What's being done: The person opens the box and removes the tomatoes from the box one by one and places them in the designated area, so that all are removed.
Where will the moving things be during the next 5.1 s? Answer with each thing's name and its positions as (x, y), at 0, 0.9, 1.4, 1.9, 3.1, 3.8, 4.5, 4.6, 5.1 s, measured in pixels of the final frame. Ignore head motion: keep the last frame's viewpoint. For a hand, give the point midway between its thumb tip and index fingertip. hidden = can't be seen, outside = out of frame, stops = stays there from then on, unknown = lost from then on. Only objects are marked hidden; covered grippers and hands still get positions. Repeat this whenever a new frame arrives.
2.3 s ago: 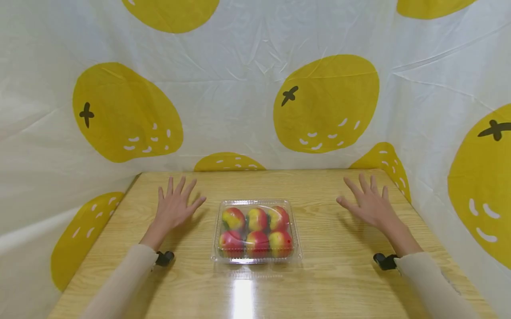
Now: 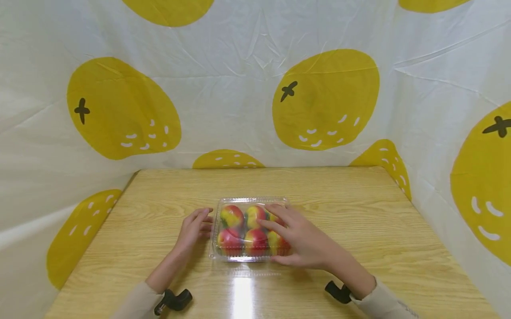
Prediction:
left hand: (214, 211) (221, 213) (220, 213) (219, 214) (218, 243) stops
right hand: (269, 243) (255, 248) (254, 245) stops

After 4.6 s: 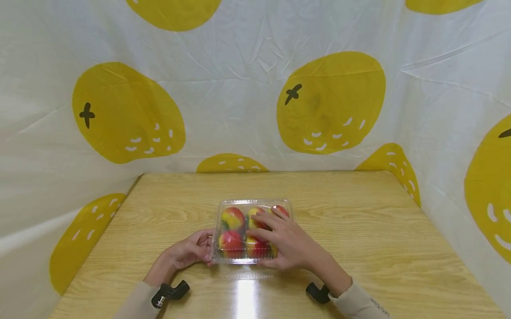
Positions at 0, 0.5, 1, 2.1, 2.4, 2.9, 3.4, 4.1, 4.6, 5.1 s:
left hand: (222, 251) (224, 250) (224, 248) (222, 254) (222, 253) (223, 254) (222, 252) (222, 246) (222, 236) (218, 220)

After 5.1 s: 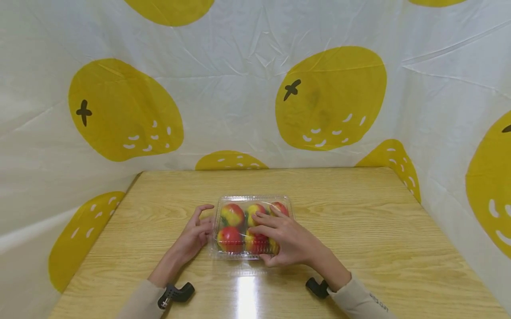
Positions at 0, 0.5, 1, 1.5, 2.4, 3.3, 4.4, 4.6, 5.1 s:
right hand: (261, 246) (260, 246) (262, 247) (265, 245) (277, 241) (275, 234) (278, 224) (277, 222) (276, 215)

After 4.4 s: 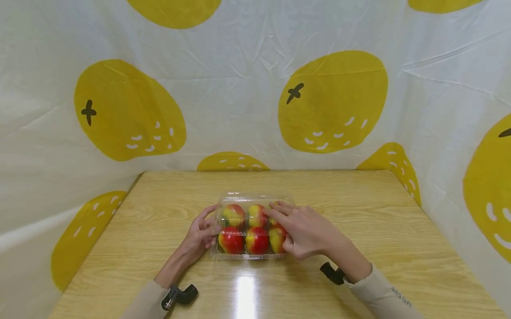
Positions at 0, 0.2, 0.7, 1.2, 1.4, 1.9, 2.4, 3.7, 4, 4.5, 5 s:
right hand: (280, 225) (279, 223) (278, 216) (276, 206) (276, 203) (283, 198) (283, 188) (287, 162) (292, 159) (295, 156) (295, 153)

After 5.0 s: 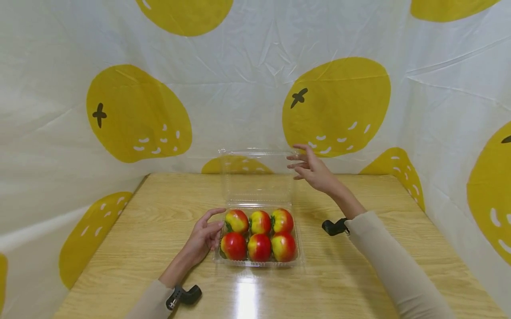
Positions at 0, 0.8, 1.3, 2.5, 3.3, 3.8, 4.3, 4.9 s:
right hand: (299, 156) (299, 164) (297, 171) (296, 176) (294, 183) stops

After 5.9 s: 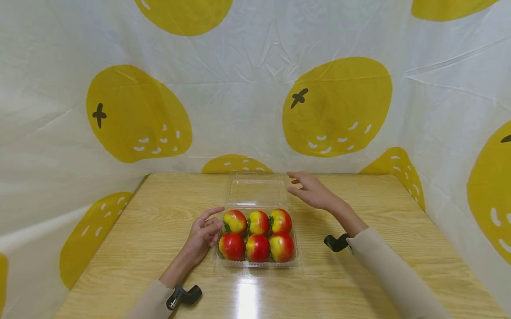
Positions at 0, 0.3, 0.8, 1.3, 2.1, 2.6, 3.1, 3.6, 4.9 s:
right hand: (293, 181) (283, 193) (282, 215) (282, 220) stops

